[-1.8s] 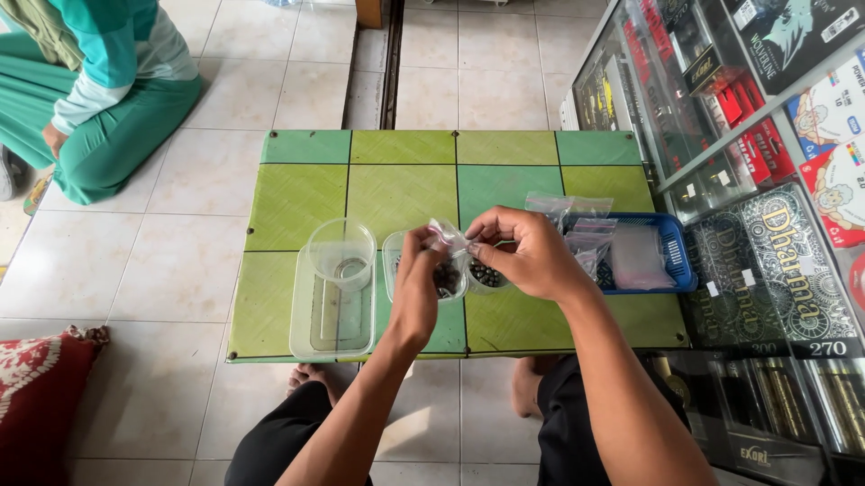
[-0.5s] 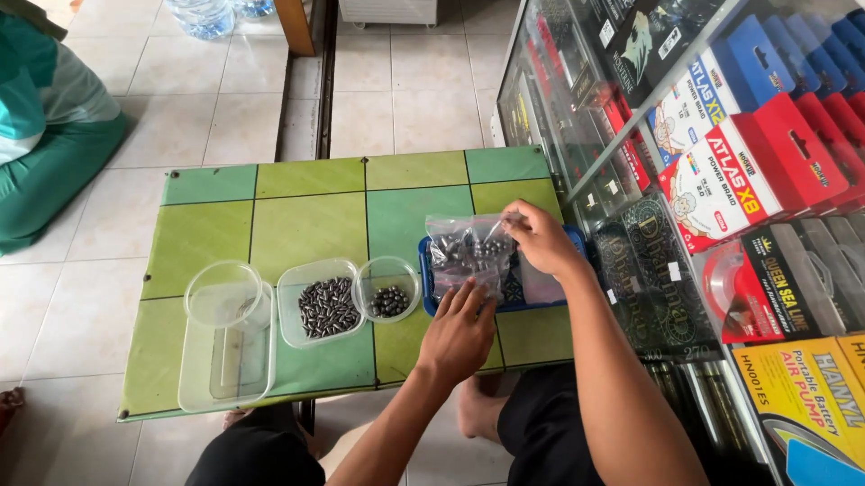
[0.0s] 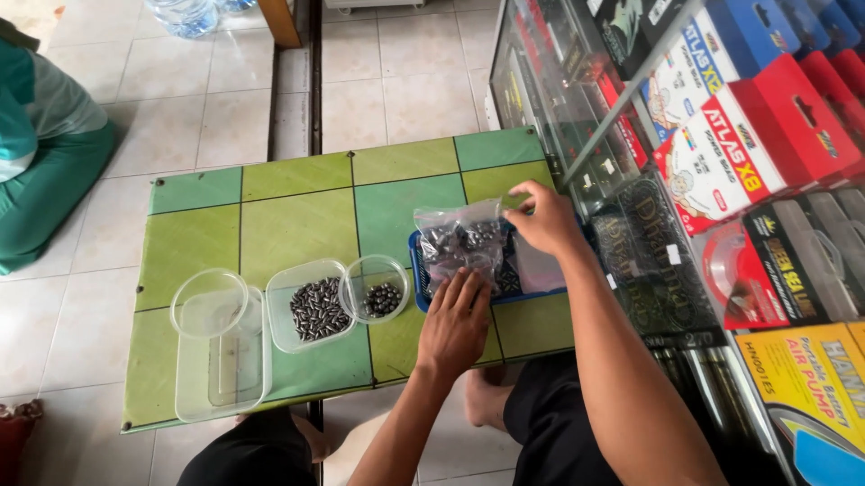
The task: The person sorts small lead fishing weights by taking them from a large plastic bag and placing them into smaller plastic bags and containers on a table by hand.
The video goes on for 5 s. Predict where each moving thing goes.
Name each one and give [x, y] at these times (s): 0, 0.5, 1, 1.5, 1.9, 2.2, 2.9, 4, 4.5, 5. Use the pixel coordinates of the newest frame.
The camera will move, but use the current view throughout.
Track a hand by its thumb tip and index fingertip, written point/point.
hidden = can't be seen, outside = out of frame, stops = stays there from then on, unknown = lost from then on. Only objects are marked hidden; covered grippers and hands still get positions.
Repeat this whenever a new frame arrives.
small clear zip bag: hidden [534, 252] [422, 286] [340, 312] [313, 317] [316, 313] [319, 309] [338, 267] [301, 273] [293, 309]
left hand: [486, 323]/[488, 284] [488, 328]/[487, 285] [419, 311]/[400, 270] [322, 314]/[318, 288] [297, 310]/[293, 297] [301, 312]/[295, 306] [300, 308]/[292, 292] [290, 311]/[280, 269] [268, 319]/[252, 271] [327, 319]/[270, 261]
right hand: [504, 218]/[505, 201] [534, 256]/[531, 249] [428, 279]/[416, 262] [337, 299]/[346, 294] [297, 309]/[311, 299] [302, 300]/[309, 291] [328, 295]/[309, 302] [359, 258]/[347, 256] [322, 269]/[322, 273] [306, 323]/[288, 302]

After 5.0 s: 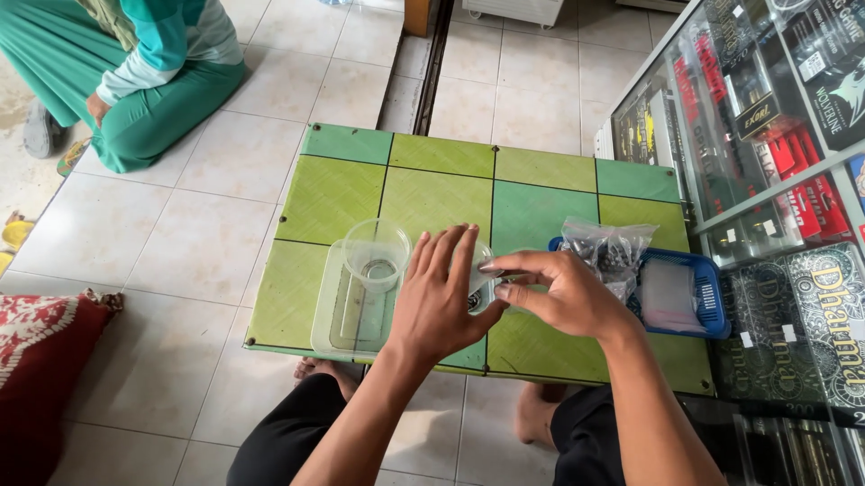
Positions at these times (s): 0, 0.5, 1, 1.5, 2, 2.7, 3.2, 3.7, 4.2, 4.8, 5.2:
small clear zip bag: [482, 277] [480, 272] [477, 275] [480, 271] [491, 271] [500, 272] [502, 275] [501, 275] [491, 270] stops
handful of small round lead weights: hidden hidden hidden hidden hidden hidden hidden hidden [519, 267] [522, 255] [506, 255]
left hand: [499, 295]/[476, 227] [488, 291]/[476, 254] [502, 291]/[482, 254] [496, 290]/[484, 252] [497, 287]/[494, 256] [504, 286]/[499, 259] [500, 289]/[497, 266] [497, 291]/[496, 268] [498, 286]/[487, 263] stops
right hand: [500, 293]/[482, 269] [524, 275]/[511, 253] [522, 282]/[521, 290] [514, 293]/[517, 290] [507, 299]/[520, 283] [514, 308]/[517, 283] [498, 295]/[512, 277] [537, 315]/[533, 283] [508, 281]/[505, 286] [514, 263]/[515, 250] [492, 262]/[495, 250]

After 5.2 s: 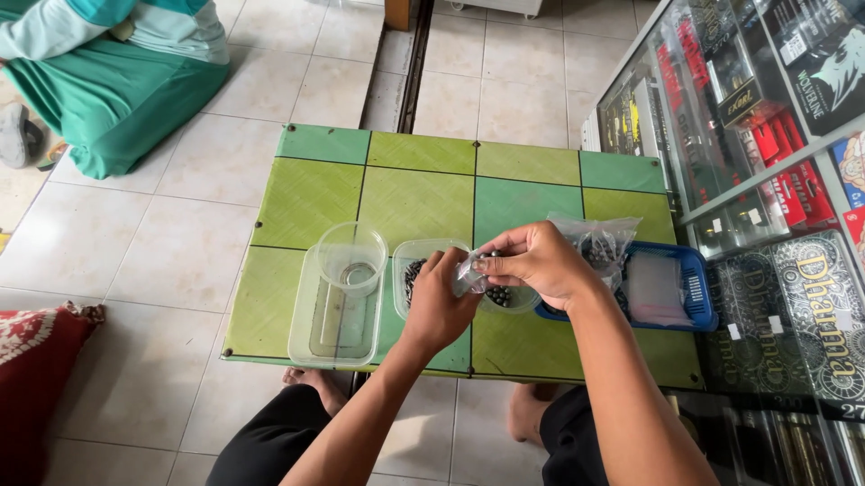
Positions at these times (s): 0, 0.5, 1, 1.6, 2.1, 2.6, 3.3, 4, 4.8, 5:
handful of small round lead weights: [488, 258] [481, 258] [482, 260] [494, 256] [479, 267] [469, 267] [487, 265] [495, 265] [475, 254] [478, 256]
left hand: [481, 287]/[468, 266] [473, 286]/[463, 268] [473, 288]/[472, 268] [479, 286]/[476, 267] [467, 286]/[462, 270] [456, 287]/[452, 270] [476, 284]/[473, 266] [479, 281]/[477, 267] [464, 281]/[460, 266] [466, 279]/[464, 267]
right hand: [473, 266]/[477, 253] [463, 272]/[470, 254] [476, 268]/[474, 258] [481, 265]/[480, 255] [470, 261]/[465, 255] [460, 263]/[458, 256] [482, 262]/[479, 256] [483, 253]/[479, 255] [474, 264]/[466, 252] [480, 260]/[471, 253]

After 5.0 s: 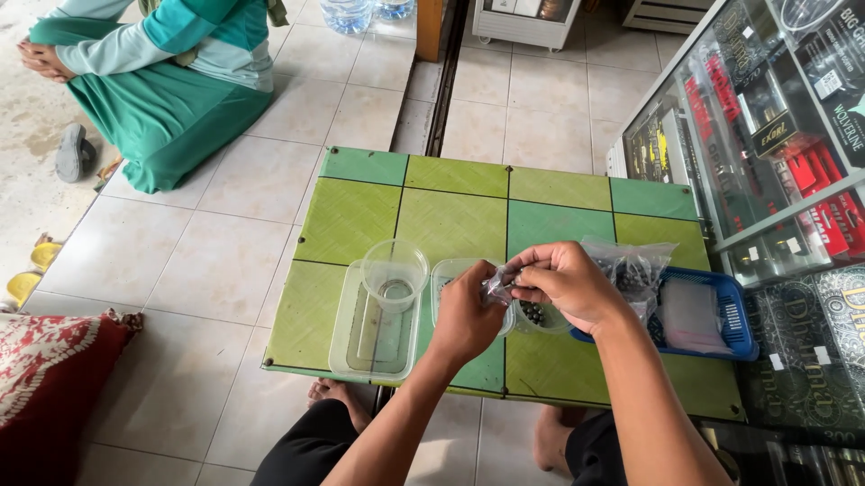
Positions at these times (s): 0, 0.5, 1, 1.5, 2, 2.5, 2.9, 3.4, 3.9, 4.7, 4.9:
small clear zip bag: [496, 288] [510, 294] [513, 292] [503, 293] [502, 291] [511, 295] [507, 296] [500, 295] [493, 282] [510, 292] [509, 292]
left hand: [500, 298]/[498, 286] [515, 303]/[513, 290] [514, 305]/[513, 291] [504, 304]/[504, 289] [506, 296]/[502, 288] [514, 304]/[510, 291] [510, 302]/[508, 293] [504, 303]/[502, 292] [506, 283]/[502, 283] [524, 306]/[514, 297] [520, 301]/[514, 299]
right hand: [515, 280]/[505, 272] [526, 287]/[519, 276] [529, 282]/[522, 277] [514, 291]/[510, 277] [525, 277]/[510, 275] [528, 287]/[520, 279] [515, 287]/[513, 277] [513, 292]/[511, 279] [532, 270]/[530, 271] [528, 316]/[527, 315] [524, 321]/[528, 320]

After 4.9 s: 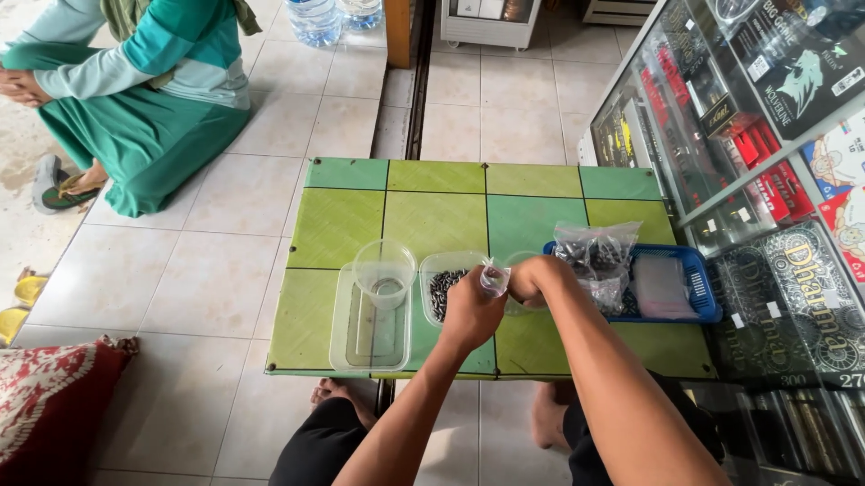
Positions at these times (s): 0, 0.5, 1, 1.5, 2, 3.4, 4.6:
handful of small round lead weights: hidden hidden hidden hidden hidden [529, 269] [488, 268]
left hand: [504, 287]/[498, 286] [503, 291]/[497, 286] [504, 284]/[498, 283] [510, 283]/[502, 283] [512, 285]/[505, 285] [500, 291]/[494, 278] [487, 285]/[476, 286]
right hand: [511, 306]/[514, 306] [515, 310]/[512, 310] [510, 296]/[513, 305] [522, 307]/[527, 309] [515, 304]/[528, 300] [526, 270]/[521, 266] [481, 269]/[481, 262]

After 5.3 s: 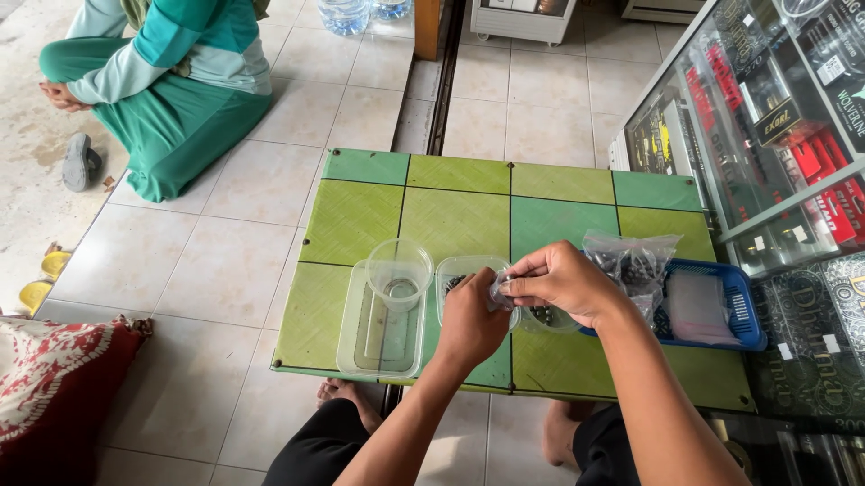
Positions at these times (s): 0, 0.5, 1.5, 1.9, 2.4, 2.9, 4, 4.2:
handful of small round lead weights: [508, 279] [512, 278] [525, 283] [521, 284] [524, 278] [517, 280] hidden hidden
right hand: [502, 290]/[502, 281] [509, 282]/[505, 276] [528, 284]/[520, 276] [527, 284]/[518, 280] [526, 283]/[507, 274] [514, 284]/[508, 273] [500, 278]/[506, 268] [503, 284]/[507, 268]

